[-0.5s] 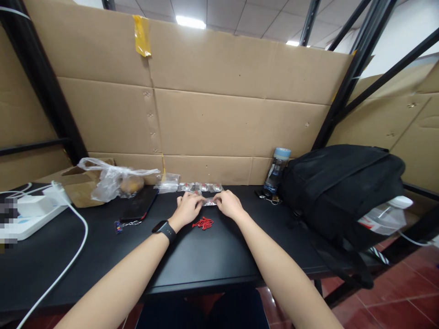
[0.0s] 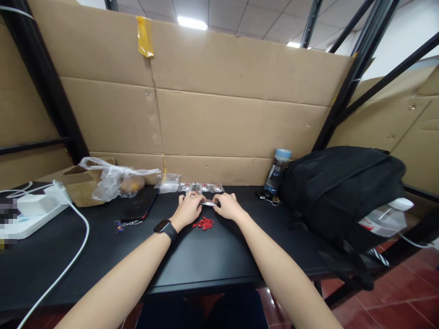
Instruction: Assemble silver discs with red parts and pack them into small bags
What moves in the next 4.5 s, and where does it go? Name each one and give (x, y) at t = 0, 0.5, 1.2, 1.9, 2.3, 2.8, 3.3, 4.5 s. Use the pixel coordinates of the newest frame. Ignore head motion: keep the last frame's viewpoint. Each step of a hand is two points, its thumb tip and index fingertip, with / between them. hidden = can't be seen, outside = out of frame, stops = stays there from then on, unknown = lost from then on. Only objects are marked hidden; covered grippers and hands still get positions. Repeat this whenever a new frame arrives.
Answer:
silver disc: hidden hidden hidden hidden hidden (228, 203) (227, 203) (210, 195)
small red part: hidden hidden hidden hidden hidden (205, 218) (204, 212) (204, 197)
left hand: (200, 206)/(206, 203) (201, 200)/(204, 200) (196, 206)/(199, 200) (196, 207)/(199, 200) (202, 209)/(203, 209) (205, 215)/(205, 216) (200, 211)/(201, 211) (201, 196)/(202, 200)
right hand: (215, 207)/(213, 204) (215, 204)/(212, 201) (218, 202)/(216, 199) (214, 203)/(209, 198) (221, 204)/(218, 195) (228, 209)/(225, 199) (229, 208)/(224, 199) (207, 204)/(208, 192)

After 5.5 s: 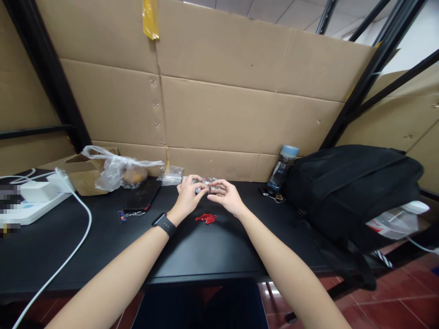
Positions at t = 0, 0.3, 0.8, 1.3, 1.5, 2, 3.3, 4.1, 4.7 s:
silver disc: (211, 189) (211, 189) (210, 190) (208, 191) (208, 192) (208, 191) (217, 203) stops
small red part: (208, 189) (208, 189) (209, 189) (211, 192) (211, 193) (212, 192) (218, 201) stops
silver disc: hidden hidden hidden hidden hidden hidden (230, 199) (230, 199) (214, 188)
small red part: hidden hidden hidden hidden hidden hidden (197, 210) (206, 195) (208, 190)
left hand: (206, 189)/(207, 190) (207, 190)/(207, 190) (207, 190)/(207, 191) (210, 190)/(211, 187) (214, 201)/(212, 187) (212, 201)/(210, 189) (195, 210)/(194, 212) (206, 195)/(205, 195) (206, 189)/(206, 190)
right hand: (209, 198)/(213, 187) (210, 198)/(214, 187) (211, 191)/(211, 191) (212, 193)/(212, 196) (212, 193)/(212, 196) (214, 192)/(214, 194) (228, 203)/(225, 196) (232, 204)/(228, 197) (214, 196)/(217, 179)

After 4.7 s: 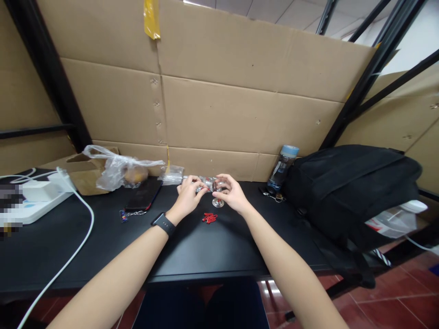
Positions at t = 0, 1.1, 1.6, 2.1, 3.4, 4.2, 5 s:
silver disc: (215, 187) (211, 189) (211, 190) (209, 194) (204, 204) (203, 204) (207, 203)
small red part: (209, 189) (208, 190) (209, 190) (211, 194) (205, 202) (205, 201) hidden
left hand: (207, 189)/(207, 190) (208, 190)/(208, 190) (207, 190)/(208, 190) (210, 200)/(213, 184) (204, 201)/(204, 203) (177, 190)/(176, 189) (210, 202)/(211, 201)
right hand: (215, 195)/(218, 178) (210, 198)/(214, 182) (212, 193)/(212, 194) (213, 193)/(214, 196) (219, 204)/(218, 204) stops

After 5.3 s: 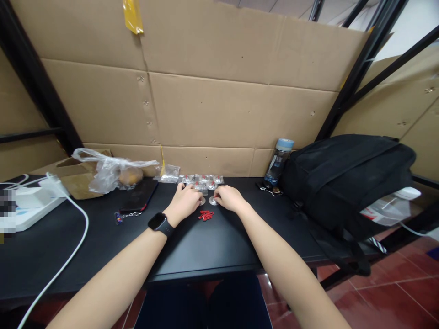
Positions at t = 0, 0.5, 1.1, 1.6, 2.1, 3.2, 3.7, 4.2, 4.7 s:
silver disc: (213, 201) (214, 201) (209, 187) (206, 190) (205, 184) (221, 193) (216, 195) (213, 196) (209, 198)
small red part: (215, 197) (215, 197) (211, 186) (208, 189) (207, 184) hidden hidden hidden hidden
silver disc: (202, 201) (202, 201) (205, 187) (204, 190) (203, 184) (219, 193) (214, 195) (212, 196) (207, 198)
small red part: hidden (203, 198) (202, 186) (203, 189) (203, 183) hidden hidden hidden hidden
small clear zip bag: hidden hidden hidden hidden (199, 189) (209, 197) stops
left hand: (200, 199)/(201, 203) (200, 196)/(201, 200) (199, 186)/(200, 187) (203, 187)/(203, 187) (198, 192)/(199, 185) (205, 203)/(209, 203) (206, 206)/(212, 206) (206, 208)/(212, 207) (197, 202)/(206, 204)
right hand: (216, 199)/(215, 199) (217, 198)/(216, 200) (212, 187)/(212, 189) (206, 187)/(209, 187) (209, 186)/(209, 179) (219, 198)/(219, 193) (214, 203)/(214, 198) (215, 197)/(212, 190) (209, 197)/(208, 189)

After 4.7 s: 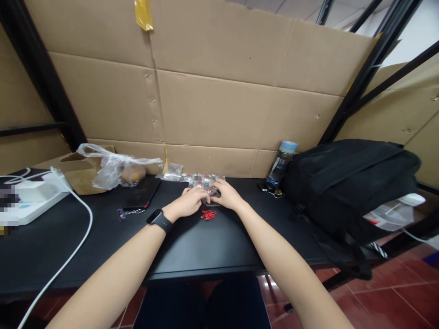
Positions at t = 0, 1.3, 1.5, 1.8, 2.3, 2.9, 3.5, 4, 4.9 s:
silver disc: (211, 197) (211, 197) (211, 197) (210, 197) (209, 193) (186, 184) (205, 186) (206, 187) hidden
silver disc: (210, 197) (210, 197) (210, 197) (210, 197) (208, 193) (185, 184) (205, 186) (205, 187) hidden
small clear zip bag: (211, 199) (211, 197) (211, 197) (211, 197) (209, 193) (186, 184) (205, 186) stops
left hand: (200, 201)/(209, 203) (206, 198)/(203, 204) (207, 198)/(202, 206) (207, 199)/(199, 205) (202, 199)/(207, 195) (182, 185)/(179, 180) (201, 185)/(200, 179) (203, 192)/(204, 190) (210, 201)/(207, 205)
right hand: (212, 196)/(211, 188) (217, 194)/(221, 198) (217, 193)/(221, 191) (222, 197)/(213, 196) (215, 196)/(211, 195) (220, 189)/(217, 186) (223, 189)/(221, 188) (228, 200)/(225, 192) (229, 199)/(226, 194)

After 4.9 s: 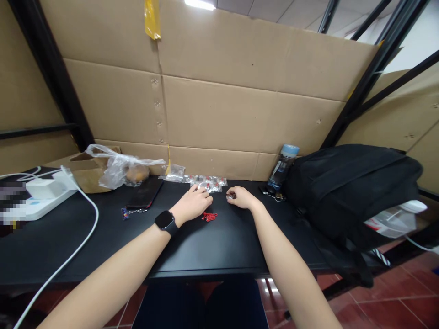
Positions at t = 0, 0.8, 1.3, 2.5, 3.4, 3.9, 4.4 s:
silver disc: (230, 196) (229, 197) (230, 197) (214, 190) stops
small red part: hidden (206, 212) (206, 212) (206, 190) (207, 190) (208, 189) (211, 192)
left hand: (211, 203)/(207, 206) (209, 208)/(205, 211) (208, 208)/(205, 211) (205, 190)/(205, 192) (206, 189)/(207, 189) (207, 191)/(208, 191) (210, 191)/(210, 192)
right hand: (229, 201)/(227, 196) (229, 201)/(227, 196) (230, 201)/(227, 195) (214, 196)/(214, 187) (208, 198)/(211, 191) (211, 192)/(212, 192) (212, 193)/(213, 195)

